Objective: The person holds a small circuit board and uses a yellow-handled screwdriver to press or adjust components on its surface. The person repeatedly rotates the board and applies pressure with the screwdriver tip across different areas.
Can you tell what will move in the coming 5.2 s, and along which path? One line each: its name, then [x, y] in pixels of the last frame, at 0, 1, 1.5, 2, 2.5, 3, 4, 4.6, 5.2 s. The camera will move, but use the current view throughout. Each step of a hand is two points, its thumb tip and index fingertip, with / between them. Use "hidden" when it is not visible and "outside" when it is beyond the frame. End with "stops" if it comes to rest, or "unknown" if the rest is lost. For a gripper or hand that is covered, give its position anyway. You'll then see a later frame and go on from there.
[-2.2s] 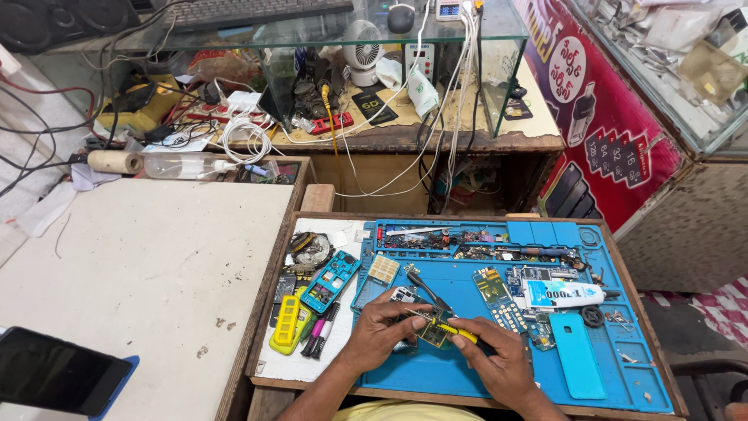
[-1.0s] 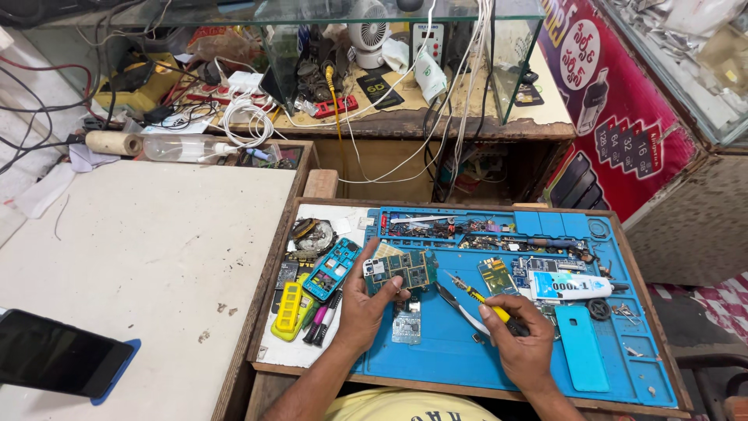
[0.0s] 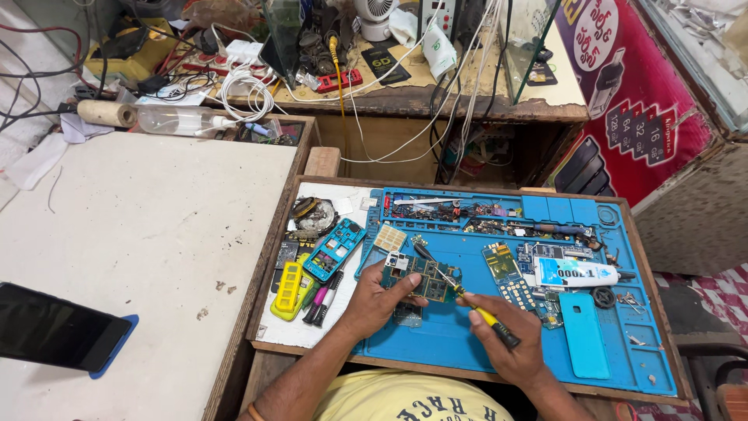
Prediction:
green circuit board: [422, 278] [422, 276] [419, 274] [415, 271] [416, 271] [416, 270] [421, 277] [415, 270] [403, 253]
yellow and black screwdriver: [482, 312] [472, 314] [473, 313] [465, 316] [472, 312] [467, 317] [467, 311] [466, 321] [475, 306]
left hand: [416, 277]/[422, 271] [416, 277]/[422, 269] [414, 275]/[419, 268] [408, 269]/[413, 262] [409, 270]/[414, 261] [410, 270]/[417, 262] [418, 281]/[422, 272] [410, 272]/[413, 261] [401, 260]/[404, 247]
right hand: [472, 318]/[468, 296] [464, 319]/[460, 299] [466, 318]/[462, 299] [459, 322]/[454, 303] [464, 319]/[462, 297] [460, 323]/[455, 303] [461, 320]/[457, 300] [458, 327]/[454, 306] [467, 316]/[467, 292]

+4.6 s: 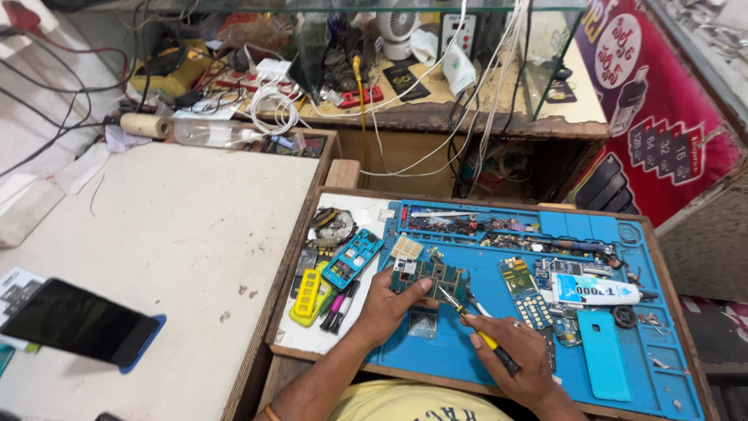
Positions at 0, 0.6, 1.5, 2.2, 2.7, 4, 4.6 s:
green circuit board: [430, 281] [419, 263] [419, 265] [409, 260] [419, 261] [441, 288] [423, 287]
yellow and black screwdriver: [482, 332] [491, 318] [467, 332] [480, 329] [482, 322] [493, 321] [491, 324]
left hand: [425, 282]/[429, 271] [417, 270]/[419, 257] [415, 272]/[420, 257] [412, 268]/[414, 258] [414, 272]/[422, 262] [438, 298]/[440, 288] [422, 279]/[429, 273]
right hand: [474, 338]/[469, 317] [483, 328]/[483, 303] [464, 340]/[459, 318] [474, 336]/[471, 315] [475, 331]/[475, 304] [483, 325]/[483, 298] [483, 330]/[479, 304]

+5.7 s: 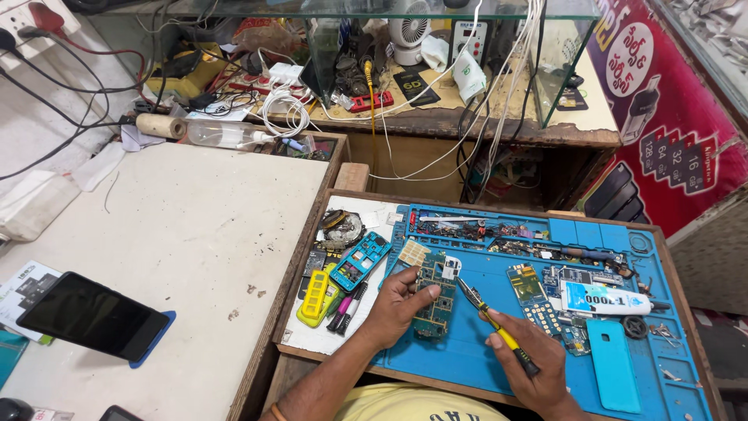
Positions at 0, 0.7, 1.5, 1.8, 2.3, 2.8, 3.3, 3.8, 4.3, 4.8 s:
green circuit board: [437, 295] [446, 317] [411, 280] [406, 277] [401, 286] [421, 275] [424, 276] [423, 276] [425, 296] [422, 297]
left hand: [437, 290]/[443, 280] [449, 314]/[463, 283] [386, 254]/[428, 265] [382, 251]/[429, 256] [400, 262]/[413, 252] [419, 272]/[414, 247] [420, 275]/[413, 251] [418, 274]/[413, 252] [414, 269]/[423, 270] [414, 269]/[420, 273]

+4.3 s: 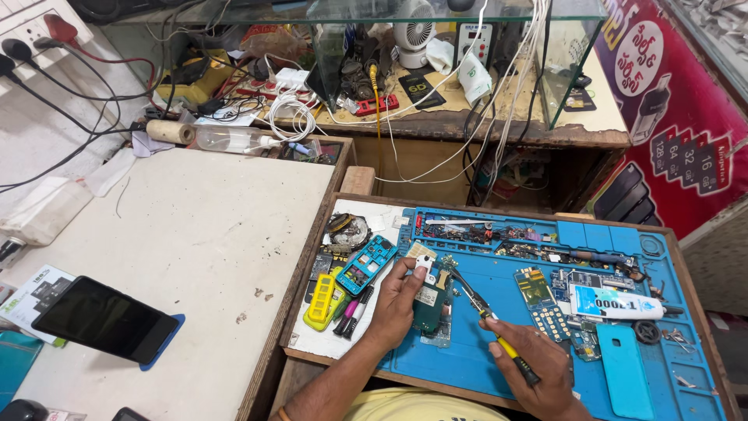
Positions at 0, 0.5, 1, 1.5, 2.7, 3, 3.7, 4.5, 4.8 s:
green circuit board: [431, 297] [429, 298] [421, 285] [429, 285] [432, 268] [446, 281] [437, 270] [430, 264] [426, 260]
left hand: [421, 270]/[429, 271] [421, 271]/[426, 275] [413, 261]/[420, 259] [421, 268]/[426, 266] [432, 276]/[419, 250] [441, 289]/[433, 257] [434, 281]/[424, 252] [439, 284]/[404, 240] [437, 284]/[394, 239]

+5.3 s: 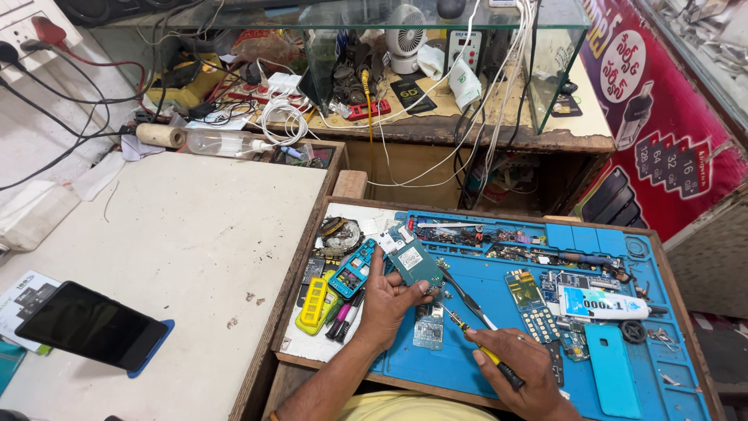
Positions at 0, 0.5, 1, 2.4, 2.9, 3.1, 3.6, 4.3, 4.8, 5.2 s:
green circuit board: [410, 260] [411, 261] [417, 259] [424, 304] [433, 291] [440, 297] [443, 300] [449, 309] [435, 288] [428, 286]
left hand: [423, 284]/[375, 245] [423, 281]/[382, 243] [423, 280]/[417, 260] [442, 310]/[442, 291] [382, 260]/[446, 266] [435, 293]/[451, 274] [438, 299]/[453, 284] [440, 305]/[458, 291] [421, 282]/[442, 272] [416, 278]/[434, 267]
right hand: [479, 354]/[471, 331] [477, 354]/[471, 330] [478, 355]/[472, 332] [488, 357]/[483, 335] [484, 346]/[481, 321] [486, 344]/[485, 319] [481, 355]/[478, 331] stops

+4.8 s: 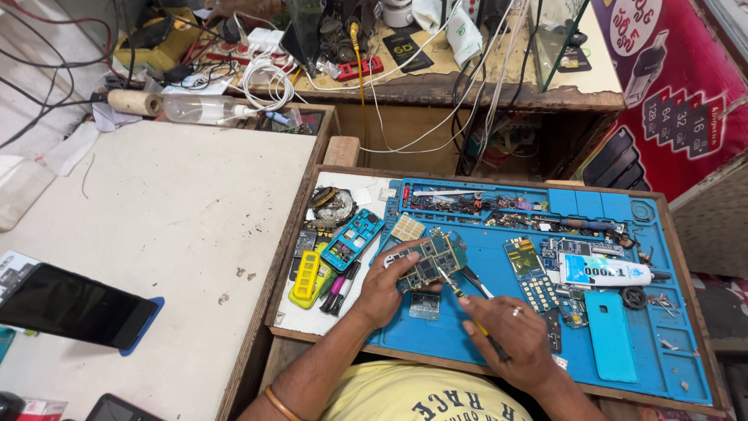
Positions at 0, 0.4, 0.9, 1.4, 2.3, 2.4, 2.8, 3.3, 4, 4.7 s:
green circuit board: [427, 260] [420, 258] [421, 260] [426, 261] [427, 263] [423, 262] [426, 262] [422, 255] [419, 253] [426, 232]
yellow and black screwdriver: [473, 318] [478, 317] [480, 315] [479, 314] [488, 300] [496, 295] [488, 307] [490, 314] [473, 321] [482, 314]
left hand: [412, 255]/[434, 243] [407, 251]/[426, 238] [407, 252]/[426, 241] [415, 257]/[433, 246] [417, 259]/[433, 246] [416, 257]/[432, 245] [416, 256]/[432, 249] [406, 245]/[421, 239] [398, 240]/[420, 240] [416, 254]/[420, 239]
right hand: [469, 325]/[466, 300] [472, 321]/[469, 299] [472, 320]/[468, 297] [474, 319]/[468, 296] [483, 309]/[479, 285] [490, 302]/[489, 277] [481, 313]/[478, 289] [484, 316]/[477, 296] [470, 324]/[461, 308] [472, 321]/[477, 296]

